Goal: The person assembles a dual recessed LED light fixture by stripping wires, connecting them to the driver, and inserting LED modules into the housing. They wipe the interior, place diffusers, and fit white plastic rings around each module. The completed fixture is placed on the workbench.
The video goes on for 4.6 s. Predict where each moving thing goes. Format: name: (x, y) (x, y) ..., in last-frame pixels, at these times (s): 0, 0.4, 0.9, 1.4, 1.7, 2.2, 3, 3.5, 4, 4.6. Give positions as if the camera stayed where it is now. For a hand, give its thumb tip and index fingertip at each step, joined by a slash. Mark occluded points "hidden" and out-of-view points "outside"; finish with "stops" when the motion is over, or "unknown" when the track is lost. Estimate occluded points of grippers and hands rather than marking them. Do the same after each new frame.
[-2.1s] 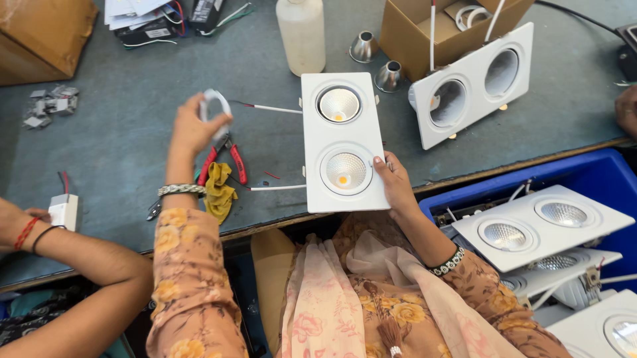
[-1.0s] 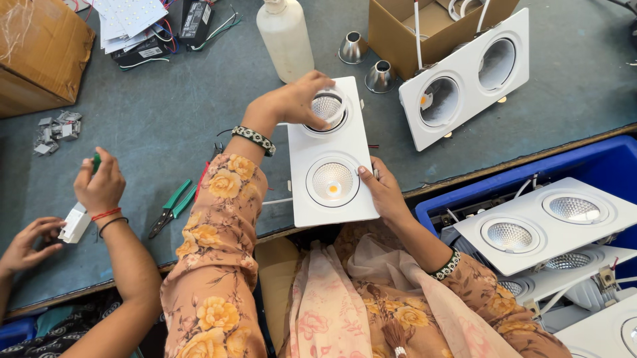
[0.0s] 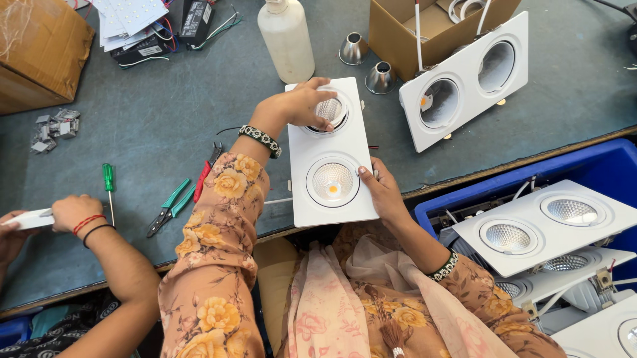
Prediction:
white dual LED light fixture with reflectors: (331, 152) (331, 156) (332, 152) (333, 153) (332, 154) (331, 154) (328, 154) (329, 154) (324, 152) (330, 134)
left hand: (326, 133)/(331, 93) (362, 105)/(340, 68) (367, 109)/(349, 70) (270, 6)/outside (229, 8)/outside (241, 34)/(255, 21) (346, 66)/(321, 4) (357, 112)/(339, 64) (265, 111)/(267, 95) (245, 190)/(233, 183)
right hand: (361, 167)/(356, 162) (362, 170)/(357, 163) (362, 170)/(357, 164) (364, 174)/(360, 168) (365, 174)/(360, 168) (362, 174)/(363, 162) (351, 182)/(359, 162) (351, 181)/(356, 162) (348, 179)/(354, 163) (340, 168)/(352, 142)

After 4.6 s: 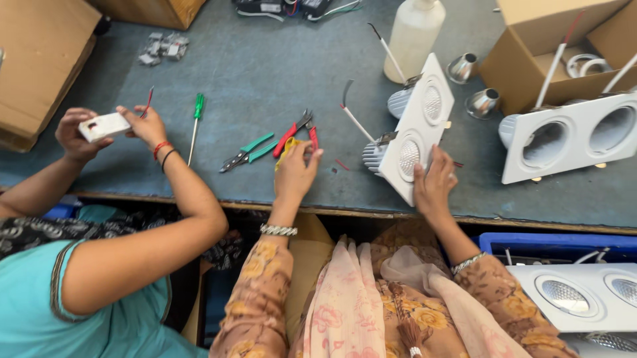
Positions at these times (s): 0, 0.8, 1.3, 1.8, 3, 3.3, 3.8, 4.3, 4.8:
white dual LED light fixture with reflectors: (418, 129) (421, 131) (421, 131) (417, 139) (409, 140) stops
white plastic ring: (433, 101) (437, 102) (437, 102) (422, 115) (409, 115) (407, 114) stops
red-handled wire cutters: (300, 131) (399, 201) (472, 206) (440, 215) (451, 220) (454, 219) (452, 220) (473, 221) (473, 213)
left hand: (319, 156)/(307, 147) (354, 201)/(374, 201) (329, 115)/(338, 101) (409, 186)/(412, 182) (427, 212)/(428, 206) (427, 215)/(429, 209) (427, 216)/(431, 208) (424, 215)/(428, 209) (333, 83)/(333, 74)
right hand: (416, 165)/(436, 145) (427, 226)/(371, 187) (455, 221)/(449, 190) (429, 228)/(430, 202) (450, 233)/(453, 211) (453, 231)/(459, 211) (450, 229)/(453, 211) (458, 221)/(458, 214) (451, 226)/(453, 202)

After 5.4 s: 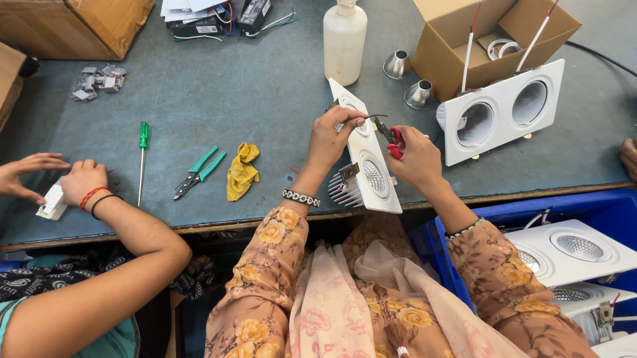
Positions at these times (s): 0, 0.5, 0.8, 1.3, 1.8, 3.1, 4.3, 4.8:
red-handled wire cutters: (390, 138) (386, 140) (393, 136) (399, 142) (410, 157) stops
green-handled wire stripper: (199, 173) (199, 173) (199, 173) (199, 173) (217, 158) (423, 240) (373, 232) (386, 228)
left hand: (363, 120)/(364, 114) (365, 124)/(365, 119) (363, 125)/(365, 119) (214, 88)/(223, 86) (231, 164)/(208, 151) (420, 261)/(438, 261) (382, 270)/(384, 250) (363, 254)/(358, 235)
right hand: (390, 151)/(393, 131) (387, 152)/(392, 133) (390, 145)/(397, 139) (391, 150)/(412, 130) (404, 171)/(409, 158) (434, 241)/(393, 214) (386, 259)/(386, 265) (411, 252)/(388, 246)

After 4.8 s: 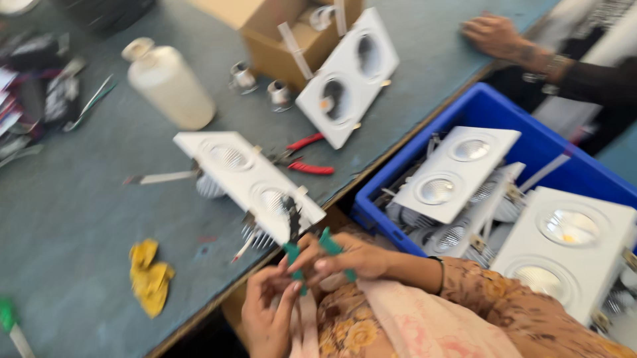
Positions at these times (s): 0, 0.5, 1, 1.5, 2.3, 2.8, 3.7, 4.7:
white dual LED light fixture with reflectors: (251, 182) (251, 182) (245, 174) stops
green-handled wire stripper: (304, 244) (323, 192) (284, 204) (279, 201) (283, 199) (291, 202) (295, 211) (249, 177)
left hand: (296, 283)/(283, 268) (229, 268)/(211, 261) (235, 238)/(238, 232) (243, 236)/(250, 228) (244, 236)/(253, 230) (244, 236)/(253, 229) (236, 232)/(240, 230) (241, 233)/(244, 226)
right hand: (324, 265)/(304, 271) (325, 229)/(301, 213) (293, 212)/(269, 202) (290, 203)/(268, 198) (295, 210)/(259, 197) (301, 210)/(285, 203) (290, 235)/(292, 232) (242, 232)/(239, 225)

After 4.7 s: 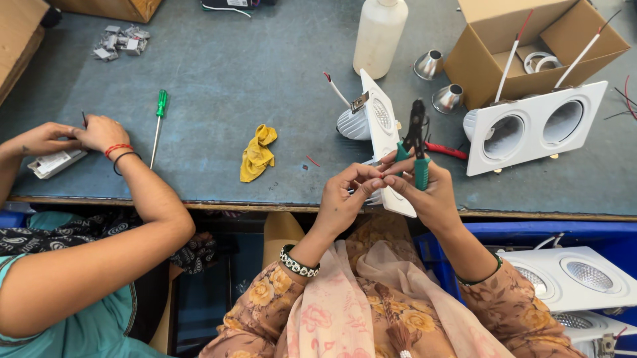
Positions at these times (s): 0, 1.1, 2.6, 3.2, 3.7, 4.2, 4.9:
green-handled wire stripper: (415, 144) (409, 190) (406, 183) (501, 141) (441, 171) (404, 181) (406, 183)
right hand: (387, 181)/(387, 173) (391, 185)/(405, 189) (414, 188)/(419, 179) (488, 157)/(472, 169) (435, 183)/(430, 185) (416, 195)/(397, 166) (414, 195)/(413, 184)

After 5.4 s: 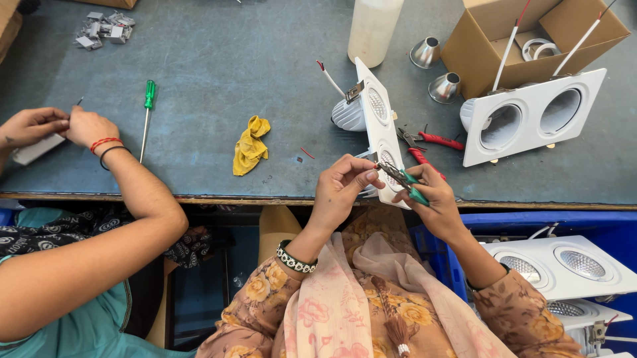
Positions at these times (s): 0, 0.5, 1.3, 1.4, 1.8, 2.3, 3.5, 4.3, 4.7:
green-handled wire stripper: (404, 182) (451, 166) (398, 170) (398, 170) (398, 168) (403, 170) (469, 138) (393, 101) (391, 100)
left hand: (374, 173)/(375, 169) (371, 174)/(373, 170) (370, 180)/(373, 182) (370, 181)/(373, 182) (370, 182)/(373, 184) (370, 181)/(372, 183) (361, 174)/(366, 171) (354, 91)/(355, 92) (359, 94)/(362, 97)
right hand: (402, 197)/(399, 195) (442, 168)/(439, 178) (405, 188)/(384, 167) (408, 193)/(382, 163) (411, 181)/(385, 167) (419, 181)/(408, 168) (457, 146)/(444, 159) (401, 126)/(404, 94) (404, 122)/(404, 94)

